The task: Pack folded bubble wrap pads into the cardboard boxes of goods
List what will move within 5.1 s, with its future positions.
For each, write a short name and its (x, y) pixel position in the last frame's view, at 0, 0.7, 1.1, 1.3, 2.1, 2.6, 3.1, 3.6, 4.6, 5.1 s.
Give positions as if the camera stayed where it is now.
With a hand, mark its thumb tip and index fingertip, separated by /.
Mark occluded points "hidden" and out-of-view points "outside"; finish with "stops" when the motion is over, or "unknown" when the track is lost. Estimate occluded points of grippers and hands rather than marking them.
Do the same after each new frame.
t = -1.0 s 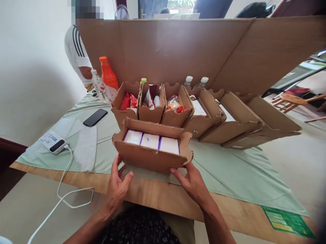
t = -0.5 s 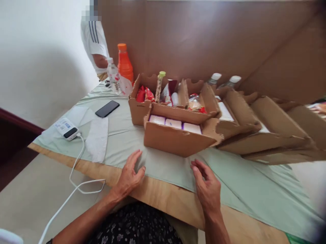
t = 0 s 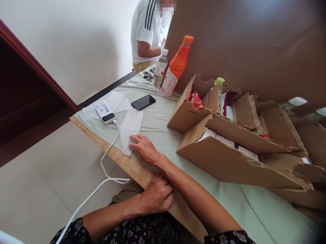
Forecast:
clear bubble wrap pad: (131, 130) (218, 208) (226, 218) (226, 215) (199, 193) (198, 193) (197, 194) (200, 197) (204, 199) (204, 197)
left hand: (172, 194)/(174, 193) (180, 207)/(190, 208) (191, 187)/(196, 180) (187, 185)/(193, 177) (186, 210)/(191, 192) (183, 190)/(188, 178) (186, 198)/(193, 184) (186, 204)/(191, 189) (147, 104)/(140, 96) (175, 152)/(176, 144)
right hand: (135, 147)/(129, 146) (285, 233)/(277, 223) (258, 237)/(246, 231) (255, 241)/(250, 241) (208, 205)/(207, 191) (198, 198)/(194, 182) (200, 196)/(196, 182) (204, 203)/(199, 189) (207, 208)/(206, 194) (205, 206)/(201, 193)

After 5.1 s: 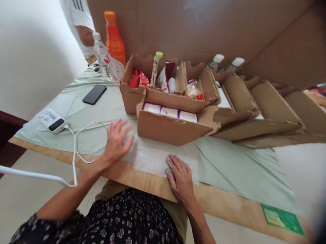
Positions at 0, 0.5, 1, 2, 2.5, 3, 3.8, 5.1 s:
clear bubble wrap pad: (164, 163) (164, 166) (166, 171) (174, 108) (179, 114) (179, 114) (177, 117) (79, 109)
cardboard box of purple-and-white packs: (174, 122) (174, 122) (174, 122) (174, 122) (174, 122) (174, 122) (176, 128) (83, 117)
left hand: (132, 134)/(132, 126) (140, 156)/(143, 151) (142, 163)/(143, 148) (148, 102)/(144, 111) (164, 98)/(153, 106) (157, 104)/(155, 108) (150, 122)/(148, 108) (72, 136)/(49, 122)
right hand: (168, 170)/(165, 161) (189, 166)/(188, 161) (194, 176)/(199, 163) (209, 101)/(205, 108) unknown

